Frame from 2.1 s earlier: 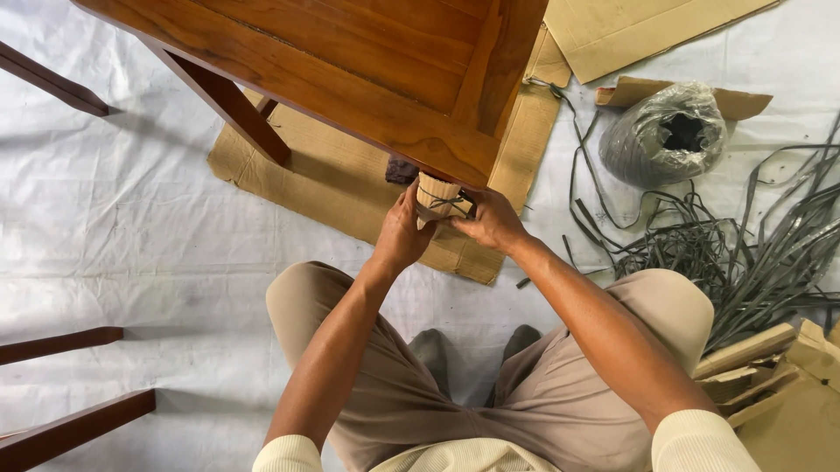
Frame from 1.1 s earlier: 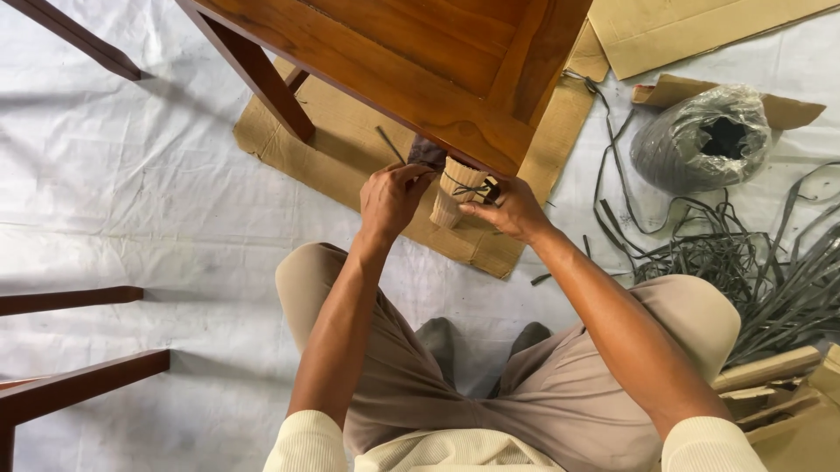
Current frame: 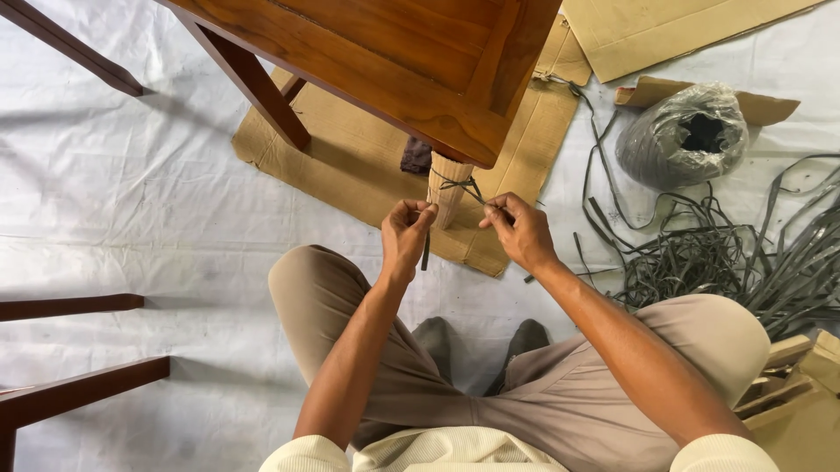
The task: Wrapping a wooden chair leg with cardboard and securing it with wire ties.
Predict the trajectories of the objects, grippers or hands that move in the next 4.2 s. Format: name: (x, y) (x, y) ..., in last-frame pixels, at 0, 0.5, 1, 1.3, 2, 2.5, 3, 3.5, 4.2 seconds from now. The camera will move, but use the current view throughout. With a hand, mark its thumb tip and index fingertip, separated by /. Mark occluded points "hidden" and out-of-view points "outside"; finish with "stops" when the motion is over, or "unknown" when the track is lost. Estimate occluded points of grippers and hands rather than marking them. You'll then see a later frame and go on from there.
dark gray plastic tie strip: (429, 223) (451, 230) (458, 234) (458, 226) (454, 224) (456, 225) (453, 225) (449, 224) (450, 220)
left hand: (433, 206)/(429, 209) (450, 216)/(448, 219) (454, 221)/(452, 225) (456, 223)/(454, 224) (453, 228)/(453, 226) (453, 232)/(451, 227) (453, 242)/(452, 236) (452, 236)/(446, 239) (438, 210)/(443, 217)
right hand: (488, 208)/(489, 211) (468, 234)/(471, 232) (464, 245)/(465, 238) (469, 233)/(470, 224) (464, 235)/(468, 233) (463, 232)/(466, 228) (464, 225)/(461, 218) (460, 228)/(453, 218) (457, 223)/(457, 216)

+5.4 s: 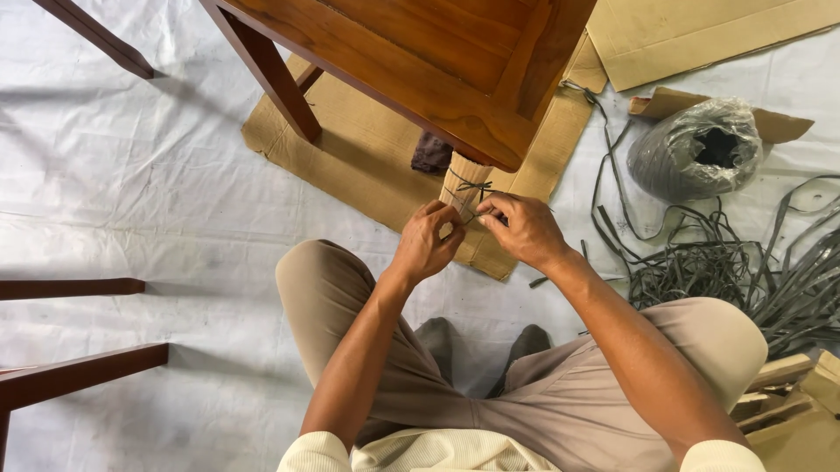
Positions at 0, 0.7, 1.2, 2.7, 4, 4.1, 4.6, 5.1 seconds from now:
dark gray plastic tie strip: (469, 218) (467, 201) stops
left hand: (462, 227)/(459, 223) (442, 211)/(442, 207) (441, 215)/(454, 210) (460, 197)/(466, 203) (465, 198)/(465, 206) (466, 199)/(466, 206) (459, 202)/(458, 208) (462, 207)/(465, 205)
right hand: (480, 220)/(482, 212) (495, 202)/(499, 201) (496, 197)/(490, 191) (475, 213)/(472, 206) (478, 209)/(483, 207) (477, 210)/(481, 208) (475, 214)/(472, 207) (475, 218)/(467, 212)

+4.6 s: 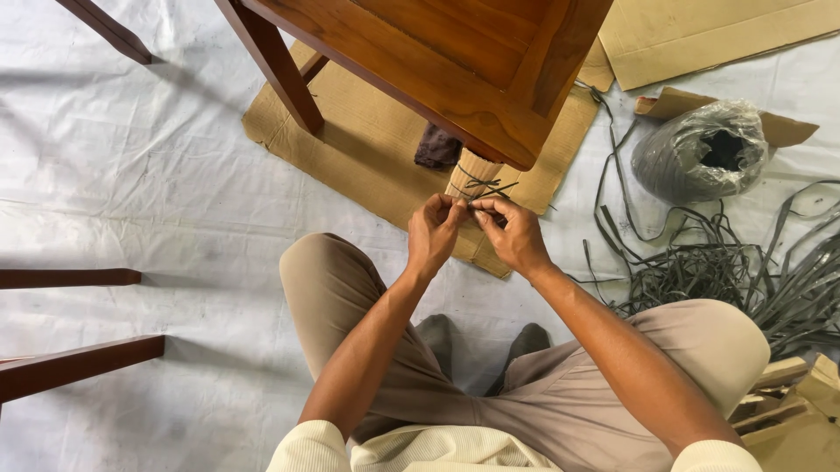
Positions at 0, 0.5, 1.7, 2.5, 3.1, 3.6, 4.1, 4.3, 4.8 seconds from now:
dark gray plastic tie strip: (591, 266) (591, 266) (591, 266) (591, 266) (591, 266) (607, 256) (596, 241) (600, 226) (565, 210)
left hand: (461, 200)/(460, 206) (465, 206)/(467, 204) (465, 196)/(463, 196) (485, 213)/(478, 208) (546, 266)/(544, 261) (538, 286)/(535, 281) (541, 279)/(538, 273) (550, 266)/(549, 252) (551, 250)/(544, 246)
right hand: (477, 212)/(475, 205) (477, 216)/(469, 210) (464, 214)/(471, 214) (485, 224)/(486, 219) (548, 261)/(550, 254) (591, 283)/(596, 271) (594, 264)/(592, 255) (603, 239)/(593, 230) (573, 232)/(556, 222)

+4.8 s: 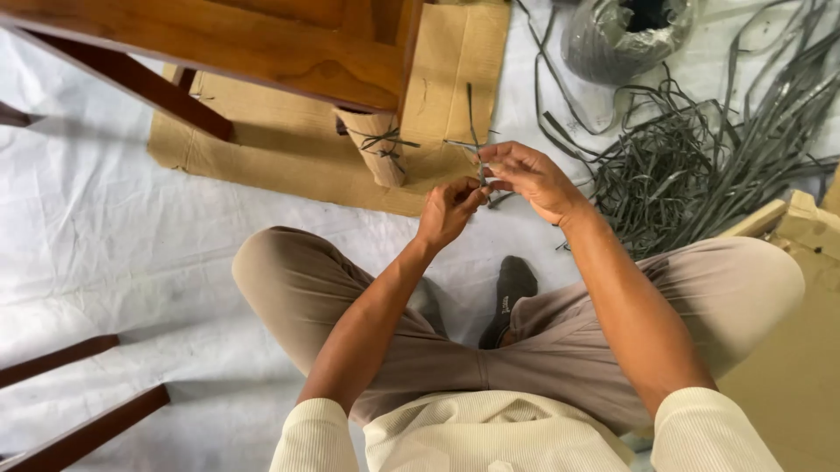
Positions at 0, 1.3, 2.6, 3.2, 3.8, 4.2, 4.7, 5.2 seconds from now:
dark gray plastic tie strip: (476, 147) (374, 145) (350, 153) (372, 201) (396, 204) (396, 208) (400, 206) (391, 202)
left hand: (487, 190)/(483, 189) (353, 144)/(352, 135) (348, 163)/(345, 162) (372, 186)/(374, 185) (397, 193)/(398, 199) (402, 196)/(401, 202) (403, 197)/(403, 199) (392, 197)/(398, 200)
right hand: (497, 166)/(480, 161) (412, 136)/(409, 141) (411, 140)/(416, 149) (421, 179)/(421, 187) (407, 210)/(411, 216) (399, 218)/(405, 222) (408, 213)/(413, 201) (405, 209)/(399, 194)

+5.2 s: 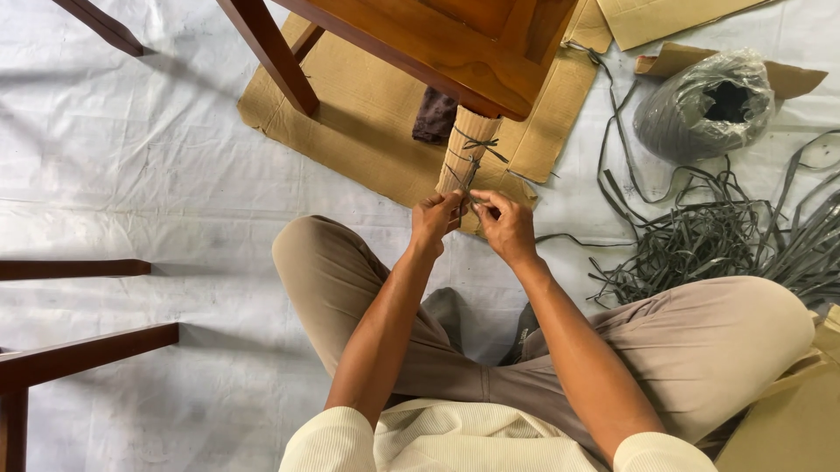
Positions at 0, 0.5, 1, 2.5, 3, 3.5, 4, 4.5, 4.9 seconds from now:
dark gray plastic tie strip: (466, 195) (458, 187) (460, 186) (460, 184) (465, 187) (466, 189) (469, 176) stops
left hand: (459, 193)/(463, 198) (463, 199)/(456, 199) (451, 178)/(457, 189) (462, 191)/(461, 191) (461, 195)/(461, 183) (461, 192)/(456, 190) (452, 184)/(445, 188) (451, 188)/(450, 180) (454, 191)/(460, 182)
right hand: (474, 206)/(473, 191) (474, 197)/(464, 186) (470, 195)/(468, 188) (471, 192)/(468, 187) (473, 195)/(470, 190) (480, 189)/(483, 185) (492, 172)/(497, 173) (492, 178)/(491, 173) (482, 192)/(478, 184)

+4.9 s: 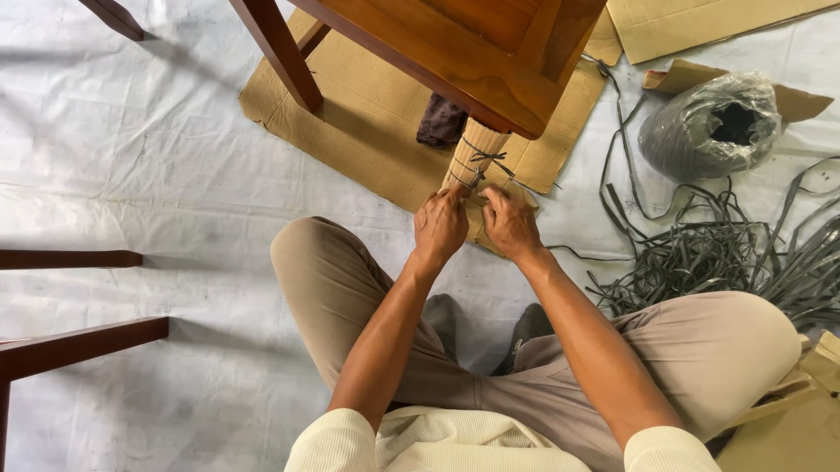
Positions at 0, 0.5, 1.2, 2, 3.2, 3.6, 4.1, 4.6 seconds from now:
right hand: (488, 202)/(484, 194) (493, 188)/(487, 184) (478, 203)/(468, 193) (469, 200)/(468, 191) (475, 191)/(475, 191) stops

